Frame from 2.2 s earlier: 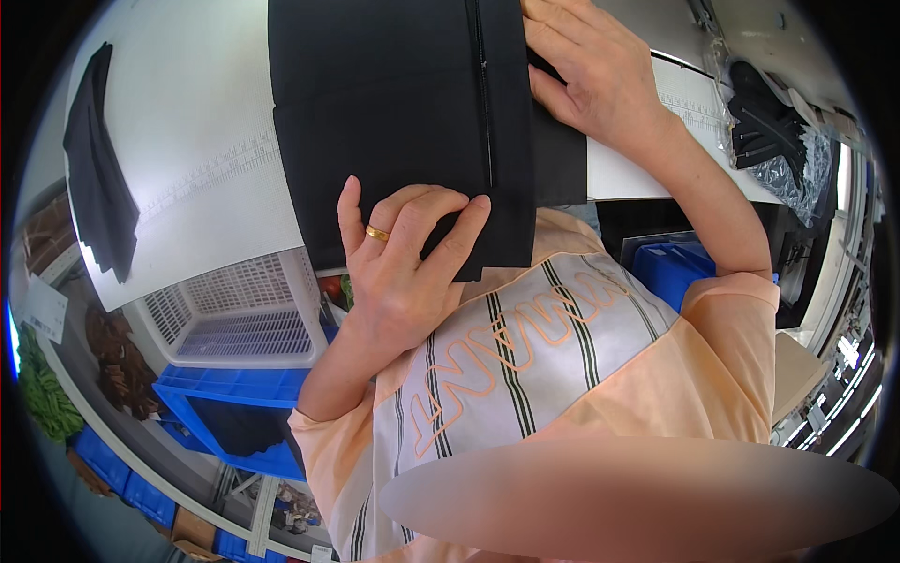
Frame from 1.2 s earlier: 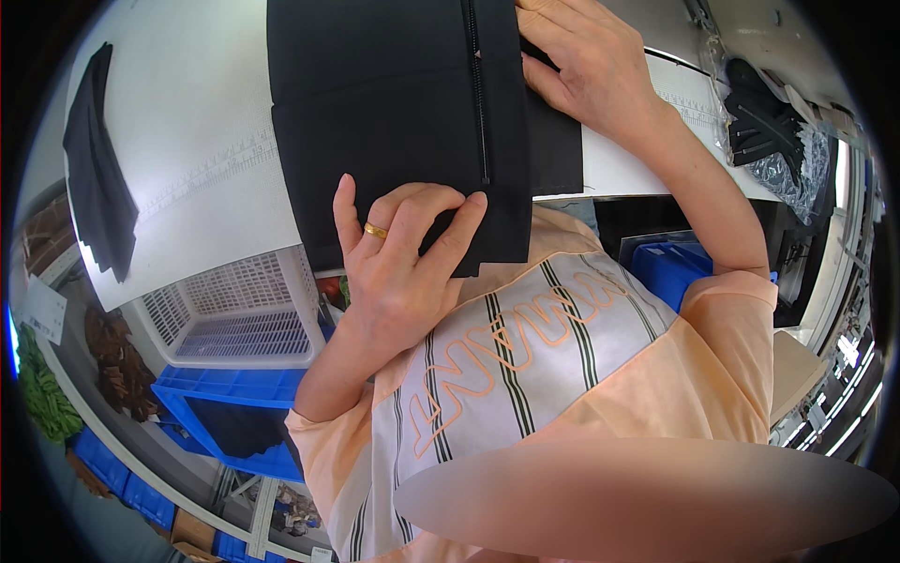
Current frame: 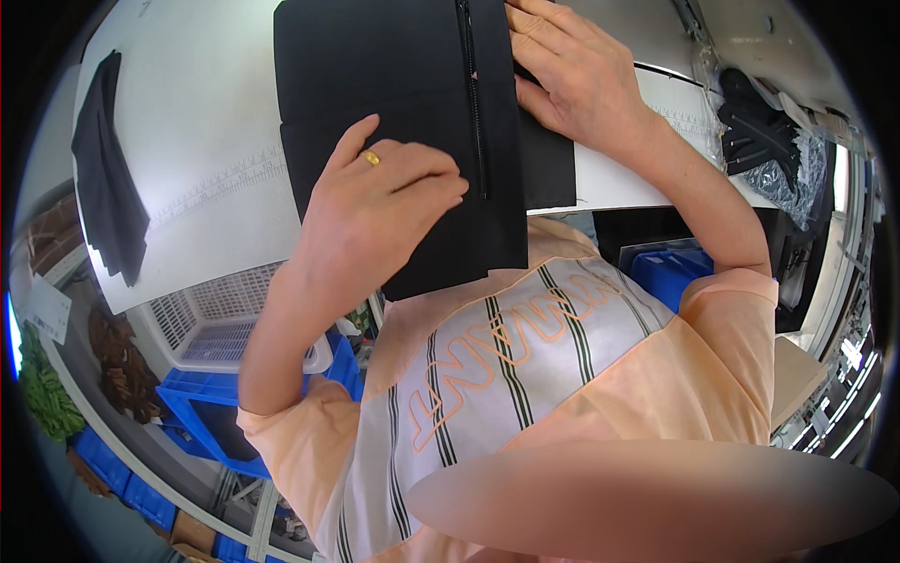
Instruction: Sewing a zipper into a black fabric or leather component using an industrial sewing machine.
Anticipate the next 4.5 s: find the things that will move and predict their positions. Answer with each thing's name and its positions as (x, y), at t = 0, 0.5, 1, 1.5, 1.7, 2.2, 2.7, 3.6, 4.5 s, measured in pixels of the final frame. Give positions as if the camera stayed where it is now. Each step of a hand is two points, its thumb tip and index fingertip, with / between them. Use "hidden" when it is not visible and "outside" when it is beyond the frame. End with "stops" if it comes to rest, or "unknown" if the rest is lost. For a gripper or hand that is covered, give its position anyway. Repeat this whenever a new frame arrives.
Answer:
black fabric panel with zipper: (415, 120) (423, 120) (427, 113) (427, 113) (426, 114) (426, 115) (426, 112) (427, 112) (432, 88)
left hand: (445, 204)/(447, 189) (442, 39)/(451, 9) (443, 36)/(450, 8) (449, 57)/(458, 16) (452, 64)/(458, 18) (460, 65)/(458, 20) (460, 66)/(458, 23) (460, 69)/(458, 24) (460, 44)/outside
right hand: (512, 78)/(492, 26) (505, 76)/(491, 35) (502, 82)/(490, 34) (496, 78)/(489, 35) (496, 62)/(487, 23) (506, 67)/(493, 28) (502, 62)/(493, 17) (496, 76)/(489, 12) (493, 71)/outside

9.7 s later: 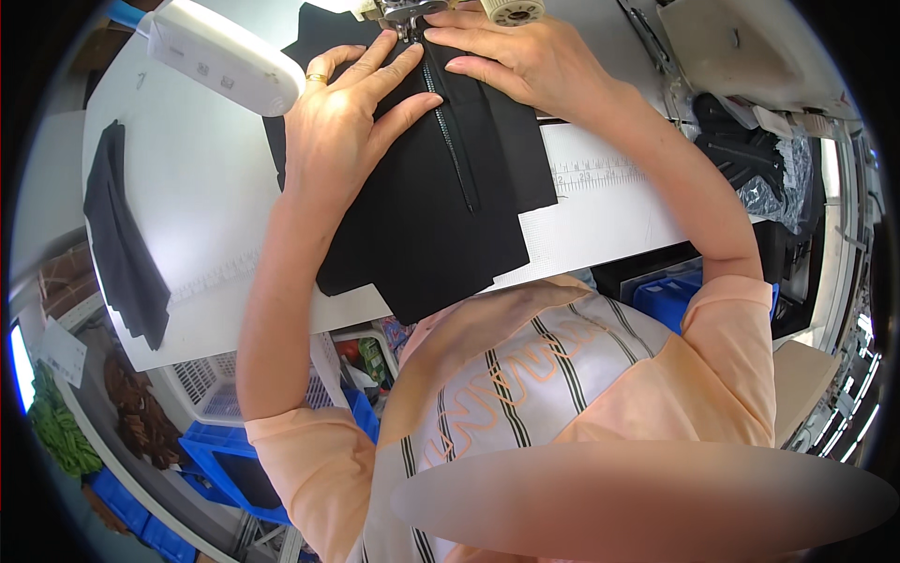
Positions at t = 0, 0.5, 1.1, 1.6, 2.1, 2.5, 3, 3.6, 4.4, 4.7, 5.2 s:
black fabric panel with zipper: (415, 144) (418, 142) (415, 144) (405, 136) (395, 133) (386, 132) (390, 133) (409, 155) (408, 154) (410, 155) (402, 148)
left hand: (430, 101)/(414, 54) (430, 102)/(417, 62) (426, 103)/(413, 65) (459, 253)/(450, 168) (421, 182)/(408, 172) (419, 174)/(402, 167) (417, 181)/(399, 174) (433, 262)/(453, 218) (436, 259)/(460, 219) (440, 260)/(459, 221) (479, 299)/(454, 219)
right hand: (458, 68)/(453, 40) (434, 19)/(440, 1) (483, 56)/(448, 26) (536, 241)/(510, 228) (503, 241)/(492, 227) (482, 207)/(462, 200) (493, 226)/(475, 211) (498, 286)/(512, 256) (501, 288)/(507, 257) (502, 285)/(509, 256) (506, 229)/(476, 204)

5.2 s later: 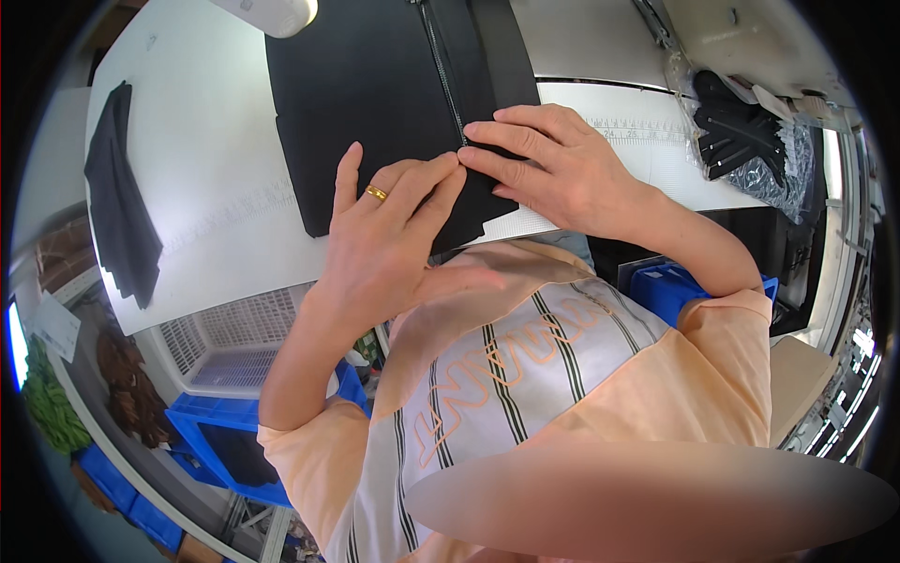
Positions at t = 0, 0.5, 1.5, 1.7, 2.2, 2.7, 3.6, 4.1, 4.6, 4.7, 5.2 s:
black fabric panel with zipper: (401, 99) (405, 92) (408, 86) (402, 71) (396, 54) (397, 54) (395, 47) (394, 40) (386, 18) (382, 12) (379, 8)
left hand: (472, 254)/(450, 169) (429, 128)/(420, 79) (429, 128)/(417, 69) (421, 108)/(411, 50) (413, 71)/(403, 20) (407, 67)/(406, 17) (415, 59)/(401, 17) (425, 111)/(417, 60) (416, 70)/(419, 19) (414, 62)/(421, 17) (419, 63)/(417, 22)
right hand: (503, 186)/(472, 155) (497, 194)/(473, 158) (494, 187)/(467, 149) (488, 167)/(460, 127) (474, 125)/(450, 88) (473, 122)/(448, 86) (472, 121)/(448, 82) (469, 113)/(446, 73) (456, 72)/(434, 29) (455, 68)/(435, 30) (480, 44)/(466, 25)

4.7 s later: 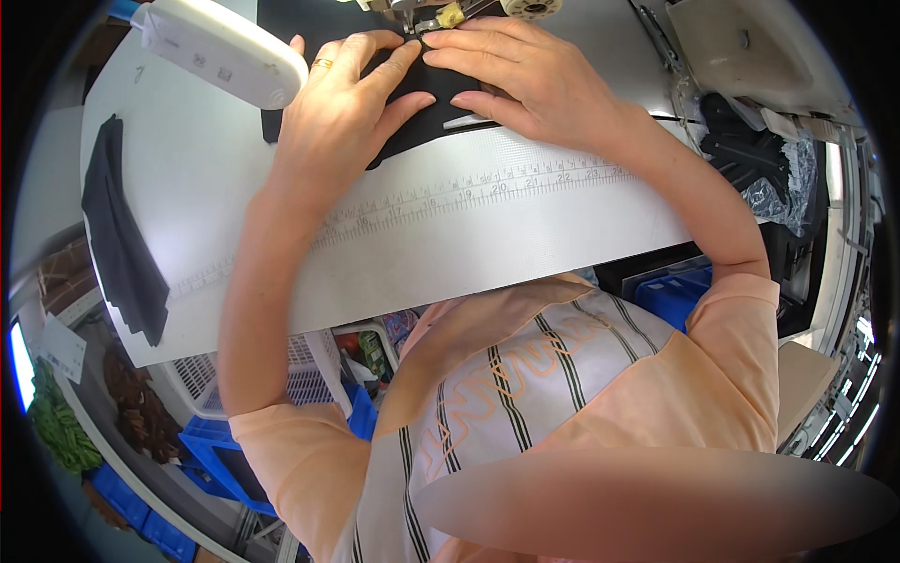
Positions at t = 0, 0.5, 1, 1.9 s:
left hand: (416, 99)/(422, 49) (422, 101)/(417, 56) (419, 96)/(416, 56) (534, 69)/(513, 20)
right hand: (459, 104)/(437, 64) (485, 81)/(469, 58) (460, 94)/(444, 51) (661, 66)/(651, 37)

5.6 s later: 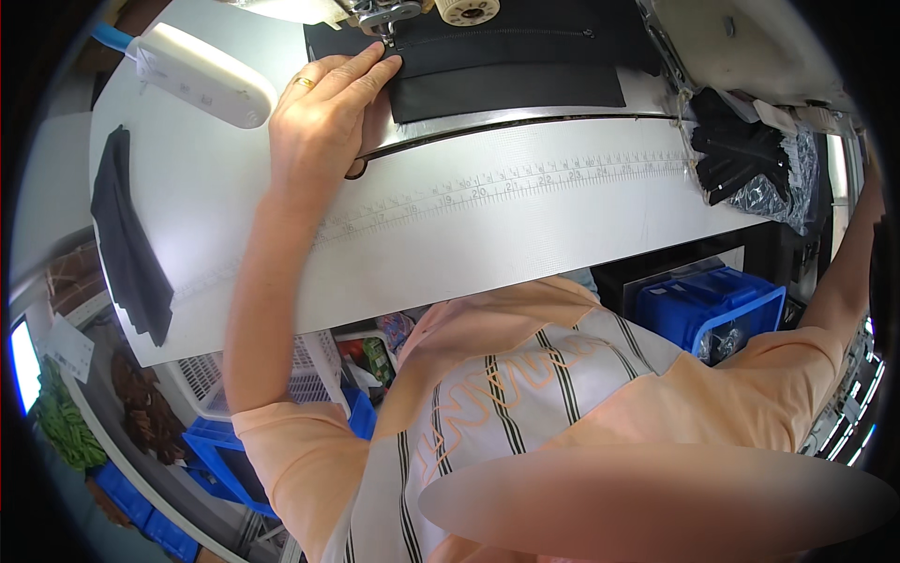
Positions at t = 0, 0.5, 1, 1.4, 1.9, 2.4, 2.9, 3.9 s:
black fabric panel with zipper: (499, 45) (513, 39) (533, 36) (490, 100) (496, 70) (497, 67) (512, 83) (519, 36)
left hand: (372, 81)/(397, 54) (378, 84)/(403, 55) (371, 69)/(401, 34) (392, 169)/(407, 129) (402, 59)/(385, 102) (402, 55)/(379, 96) (390, 151)/(418, 121) (379, 74)/(412, 44)

